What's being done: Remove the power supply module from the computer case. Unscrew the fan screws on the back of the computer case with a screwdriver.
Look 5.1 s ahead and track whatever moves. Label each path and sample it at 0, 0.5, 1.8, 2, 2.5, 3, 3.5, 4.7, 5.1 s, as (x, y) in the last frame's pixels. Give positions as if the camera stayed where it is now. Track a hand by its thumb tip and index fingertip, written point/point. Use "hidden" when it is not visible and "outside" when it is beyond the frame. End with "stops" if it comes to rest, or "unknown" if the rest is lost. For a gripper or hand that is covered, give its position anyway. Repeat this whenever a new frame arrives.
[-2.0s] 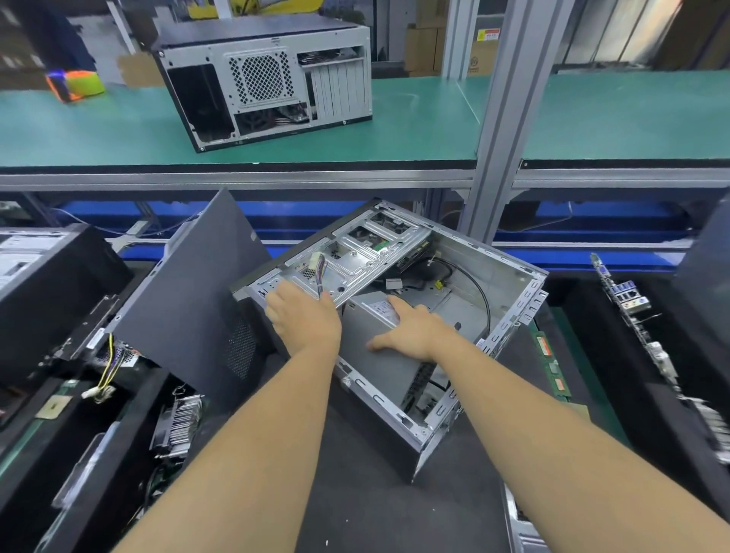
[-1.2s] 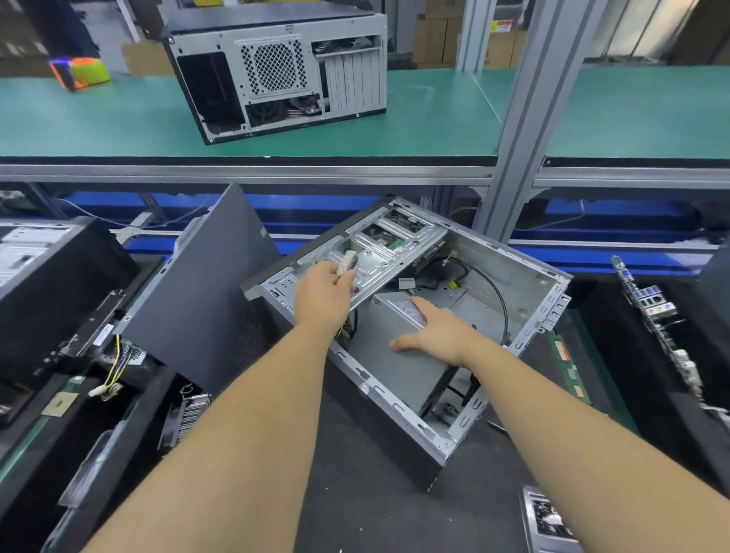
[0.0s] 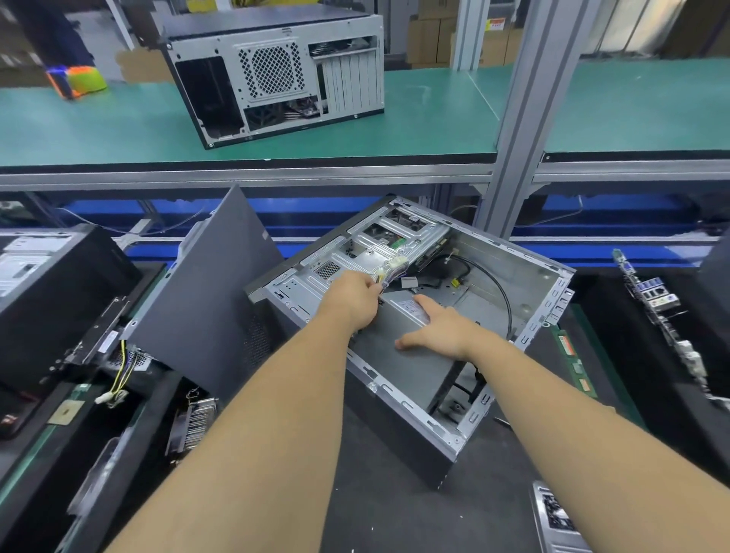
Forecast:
grey power supply with yellow cables: (411, 351) (447, 304) (508, 284) (484, 294) (559, 211) (694, 298) (674, 332) (660, 381) (646, 367)
green motherboard: (665, 319) (665, 319) (665, 319) (665, 319) (665, 319) (664, 322) (697, 308) (681, 324) (681, 336)
left hand: (373, 287)/(366, 305) (408, 222)/(414, 243) (523, 226)/(511, 242) (496, 243)/(486, 262) (602, 204)/(540, 153) (717, 274)/(648, 233) (698, 308)/(633, 275) (660, 342)/(642, 310) (607, 319)/(617, 303)
right hand: (393, 343)/(413, 296) (426, 281)/(464, 248) (473, 316)/(527, 263) (455, 332)/(505, 277) (604, 338)/(594, 326) (673, 361)/(678, 344) (719, 328)/(712, 340) (675, 347)/(675, 346) (672, 389)/(698, 387)

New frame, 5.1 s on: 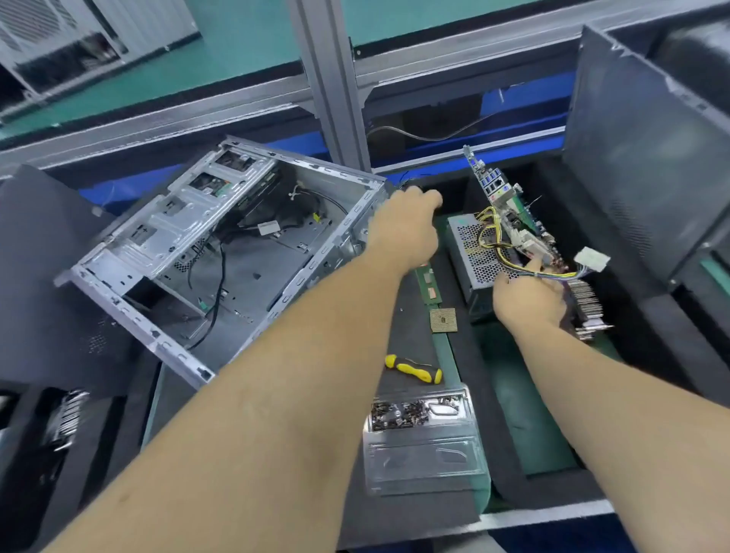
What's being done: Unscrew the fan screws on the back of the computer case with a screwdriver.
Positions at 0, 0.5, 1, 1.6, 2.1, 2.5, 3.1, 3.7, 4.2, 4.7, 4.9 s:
yellow and black screwdriver: (399, 364) (362, 368) (370, 324) (344, 317) (346, 317) (356, 310) (362, 302) (362, 289) (349, 291) (350, 294) (361, 300)
left hand: (418, 224)/(434, 204) (325, 287)/(312, 264) (311, 294)/(303, 272) (311, 302)/(307, 265) (311, 303)/(307, 266) stops
right hand: (506, 278)/(536, 270) (381, 336)/(394, 339) (406, 339)/(403, 315) (368, 304)/(365, 307) (368, 305)/(361, 307) (381, 319)/(375, 295) (425, 292)/(412, 308) (435, 259)/(419, 288) (415, 256)/(430, 289) (411, 269)/(410, 291) (424, 271)/(417, 314)

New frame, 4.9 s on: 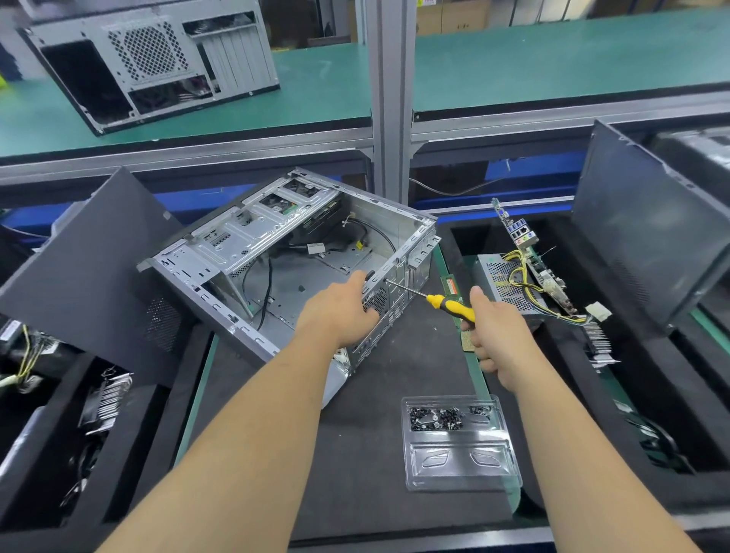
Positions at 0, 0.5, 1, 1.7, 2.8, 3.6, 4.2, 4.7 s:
right hand: (474, 290)/(465, 325) (456, 304)/(462, 326) (474, 297)/(468, 324) (468, 291)/(454, 316) (462, 304)/(451, 326) (473, 287)/(456, 309) (456, 304)/(453, 298) (475, 295)/(454, 314)

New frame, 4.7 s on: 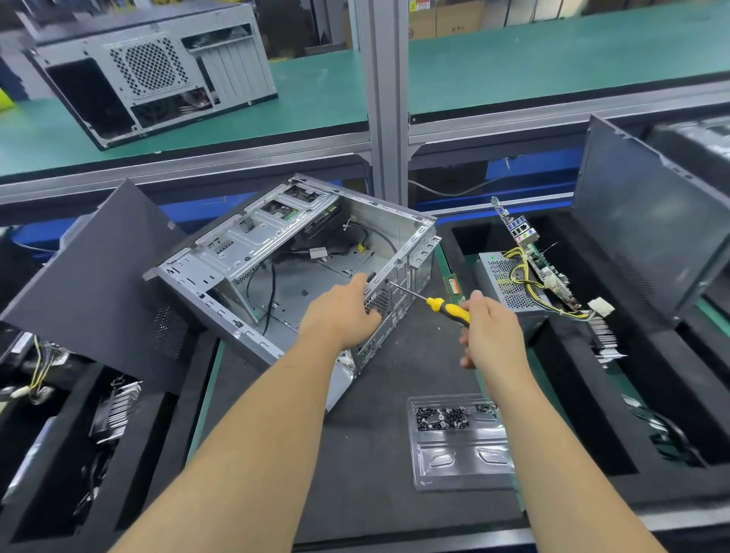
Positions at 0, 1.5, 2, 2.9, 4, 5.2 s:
left hand: (370, 307)/(363, 283) (370, 307)/(363, 283) (369, 307)/(363, 282) (370, 308)/(363, 282) (370, 308)/(364, 279) (371, 280)/(384, 275)
right hand: (476, 293)/(456, 312) (456, 297)/(459, 292) (453, 303)/(453, 301) (452, 291)/(454, 291) (462, 298)/(451, 308) (457, 294)/(457, 296)

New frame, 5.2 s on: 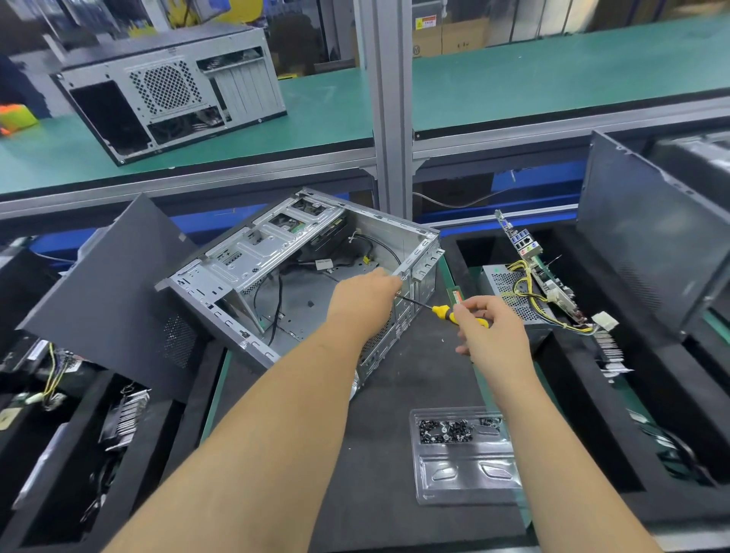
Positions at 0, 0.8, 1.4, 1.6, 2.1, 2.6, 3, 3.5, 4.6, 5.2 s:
yellow and black screwdriver: (440, 311) (439, 316) (440, 312) (439, 314) (463, 321) (484, 340) (475, 356) (443, 346) (436, 345) (436, 348)
left hand: (375, 292)/(388, 287) (381, 290)/(390, 284) (379, 291)/(390, 282) (378, 293)/(389, 283) (373, 316)/(389, 312) (457, 412)/(448, 404) (412, 342)/(422, 318) (376, 322)/(372, 292) stops
right hand: (459, 307)/(459, 309) (470, 314)/(455, 321) (462, 306)/(455, 311) (467, 310)/(456, 316) (491, 319)/(480, 321) (511, 344)/(500, 343) (499, 359)/(489, 361) (462, 351)/(456, 350) (455, 348)/(448, 347) (457, 351)/(449, 350)

